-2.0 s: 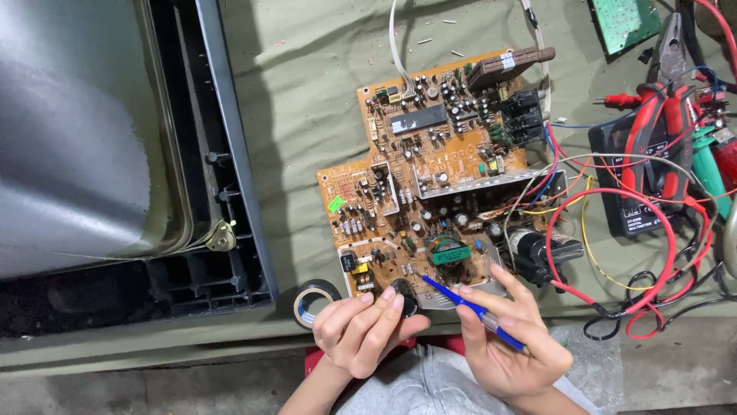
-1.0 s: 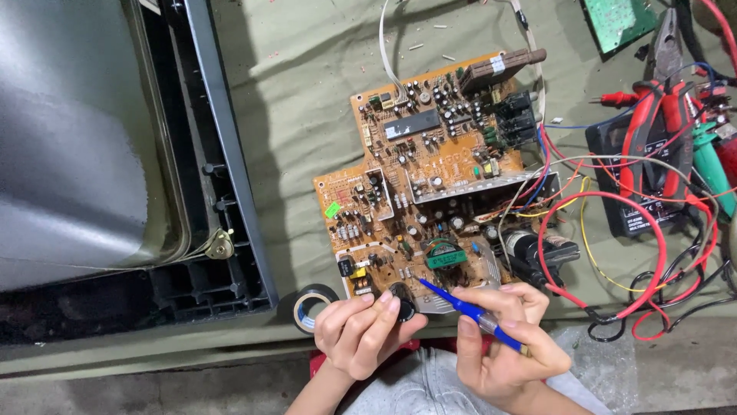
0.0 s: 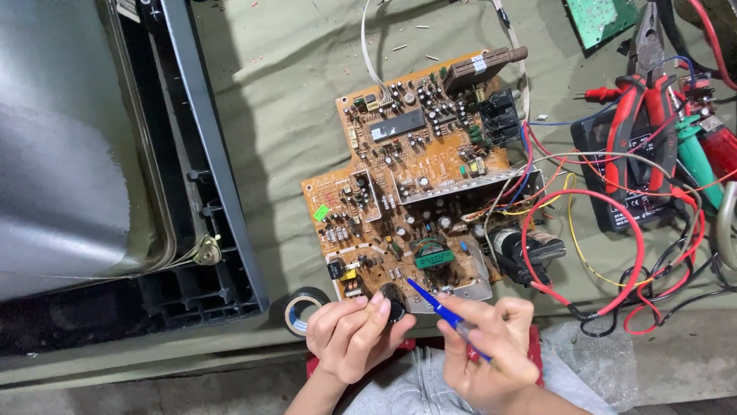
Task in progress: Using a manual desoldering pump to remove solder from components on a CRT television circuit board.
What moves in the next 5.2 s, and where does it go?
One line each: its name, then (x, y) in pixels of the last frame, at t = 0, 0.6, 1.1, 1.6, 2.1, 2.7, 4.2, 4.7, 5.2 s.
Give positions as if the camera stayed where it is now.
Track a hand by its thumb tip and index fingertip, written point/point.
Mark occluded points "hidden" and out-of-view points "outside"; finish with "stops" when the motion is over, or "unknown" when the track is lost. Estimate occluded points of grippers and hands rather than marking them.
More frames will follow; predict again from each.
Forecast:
blue tester screwdriver with gold cap: (451, 319) (458, 317) (466, 308) (461, 307) (444, 321) (470, 312) (454, 316) (444, 322) (465, 326)
right hand: (450, 323)/(477, 342) (458, 329)/(482, 336) (463, 316)/(491, 318) (456, 314)/(477, 325) (455, 334)/(442, 335) (460, 317)/(481, 326) (446, 324)/(468, 337) (435, 332)/(442, 332) (445, 338)/(487, 337)

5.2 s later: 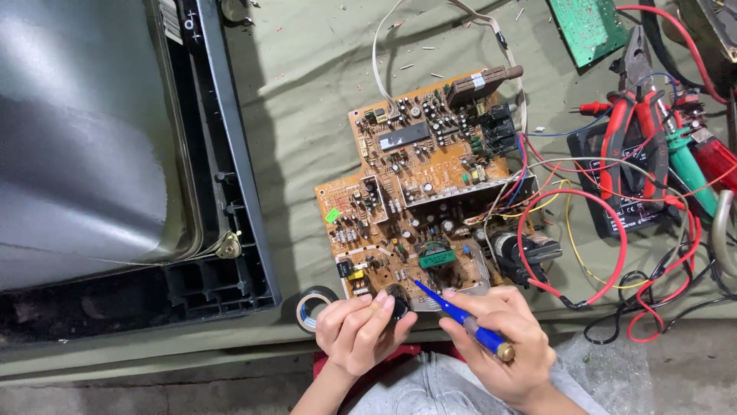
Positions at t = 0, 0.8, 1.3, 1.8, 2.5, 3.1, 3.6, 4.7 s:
blue tester screwdriver with gold cap: (462, 318) (453, 307) (432, 321) (448, 320) (454, 308) (433, 326) (459, 306) (460, 321)
left hand: (414, 316)/(390, 303) (411, 314)/(390, 304) (410, 315)/(388, 304) (410, 316)/(391, 303) (412, 315)/(392, 302) (411, 316)/(392, 305) (410, 316)/(394, 303) (381, 343)/(380, 326)
right hand: (444, 329)/(482, 328) (464, 323)/(463, 300) (430, 350)/(435, 322) (439, 322)/(439, 307) (451, 314)/(468, 307) (420, 343)/(439, 333) (462, 307)/(472, 302) (470, 329)/(480, 319)

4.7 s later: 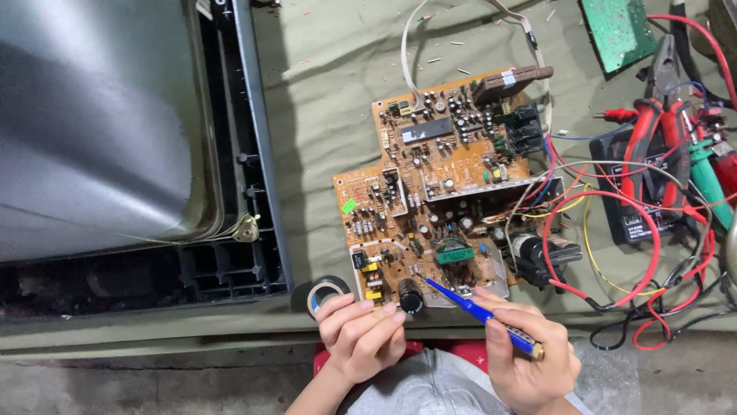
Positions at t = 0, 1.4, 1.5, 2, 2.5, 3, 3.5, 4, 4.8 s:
blue tester screwdriver with gold cap: (483, 316) (472, 309) (474, 308) (480, 300) (448, 313) (472, 314) (464, 311) (457, 304) (473, 311)
left hand: (401, 334)/(400, 317) (366, 287)/(366, 278) (366, 288)/(366, 279) (373, 288)/(367, 281) stops
right hand: (493, 324)/(502, 316) (480, 299)/(487, 305) (484, 298)/(490, 306) (486, 290)/(494, 294) (426, 325)/(448, 315) (475, 327)/(474, 313) (465, 318)/(469, 309) (445, 310)/(462, 296) (474, 318)/(477, 309)

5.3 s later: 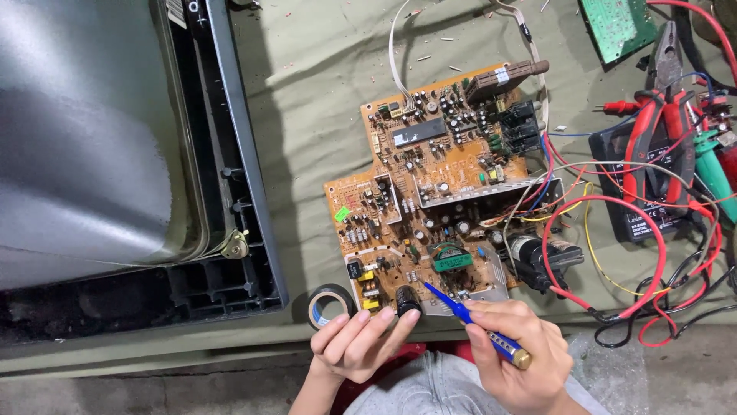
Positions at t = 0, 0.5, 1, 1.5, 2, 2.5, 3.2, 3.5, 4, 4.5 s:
blue tester screwdriver with gold cap: (473, 322) (475, 322) (515, 365) outside (509, 376) (539, 351) (538, 332) (537, 335) (554, 363) (493, 326)
left hand: (409, 325)/(416, 317) (407, 314)/(410, 314) (402, 312)/(411, 310) (325, 342)/(338, 339) (435, 345)/(407, 315) (433, 317)/(416, 303) (431, 306)/(412, 292) (434, 309)/(411, 295) (433, 313)/(408, 297) (425, 314)/(403, 299)
right hand: (473, 327)/(479, 317) (472, 327)/(479, 315) (546, 403)/(535, 368) outside (510, 383)/(515, 356) (544, 347)/(533, 338) (544, 329)/(530, 325) (542, 332)/(530, 326) (553, 374)/(546, 351) (468, 306)/(477, 310)

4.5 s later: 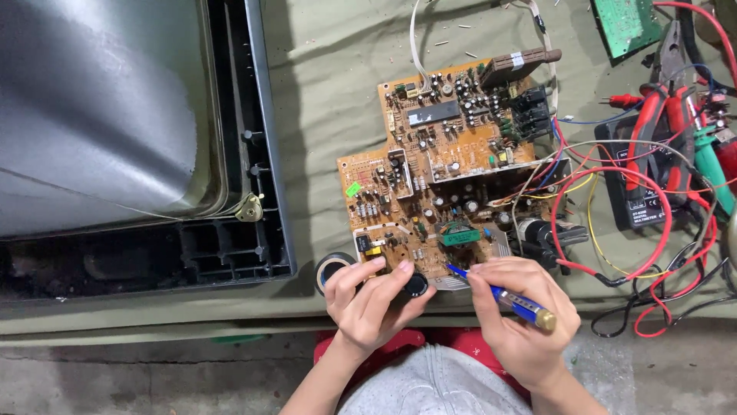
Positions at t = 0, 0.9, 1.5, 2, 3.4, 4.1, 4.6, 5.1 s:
blue tester screwdriver with gold cap: (497, 294) (481, 314) (481, 320) (509, 370) (538, 339) (511, 300) (509, 295) (510, 294)
left hand: (430, 286)/(409, 269) (440, 295)/(441, 296) (422, 318)/(422, 306) (365, 281)/(362, 262) (475, 309)/(468, 270) (465, 304)/(478, 288) (467, 300)/(478, 278) (468, 302)/(475, 282)
right hand: (474, 275)/(482, 280) (455, 292)/(467, 295) (450, 315)/(463, 305) (487, 376)/(492, 353) (516, 324)/(532, 316) (497, 280)/(502, 280) (493, 277)/(499, 274) (492, 274)/(499, 272)

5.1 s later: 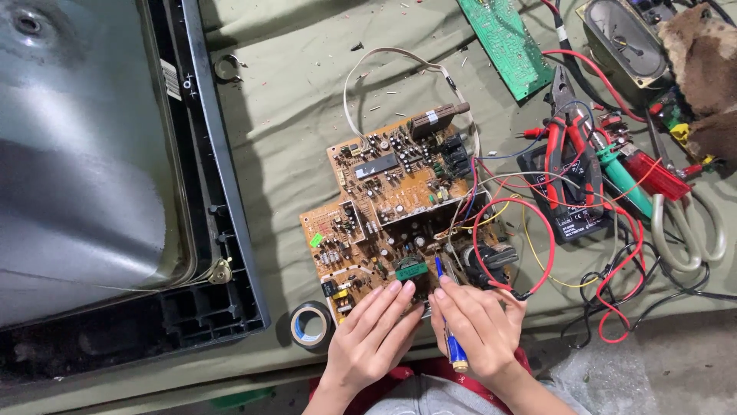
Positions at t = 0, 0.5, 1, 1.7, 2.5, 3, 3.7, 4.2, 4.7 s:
blue tester screwdriver with gold cap: (449, 312) (449, 313) (450, 314) (445, 302) (440, 297) (437, 294) (446, 300) (434, 272) (422, 256)
left hand: (416, 325)/(420, 306) (417, 322)/(422, 305) (414, 324)/(419, 300) (413, 321)/(418, 299) (409, 319)/(418, 299) (405, 321)/(417, 300) (380, 322)/(379, 296) (374, 324)/(376, 295) (379, 325)/(373, 289)
right hand: (433, 297)/(437, 294) (433, 296)/(436, 294) (431, 299)/(438, 294) (425, 286)/(441, 284) (420, 285)/(435, 282) (418, 280)/(431, 278) (426, 291)/(440, 283) (412, 264)/(420, 269) (408, 252)/(420, 249)

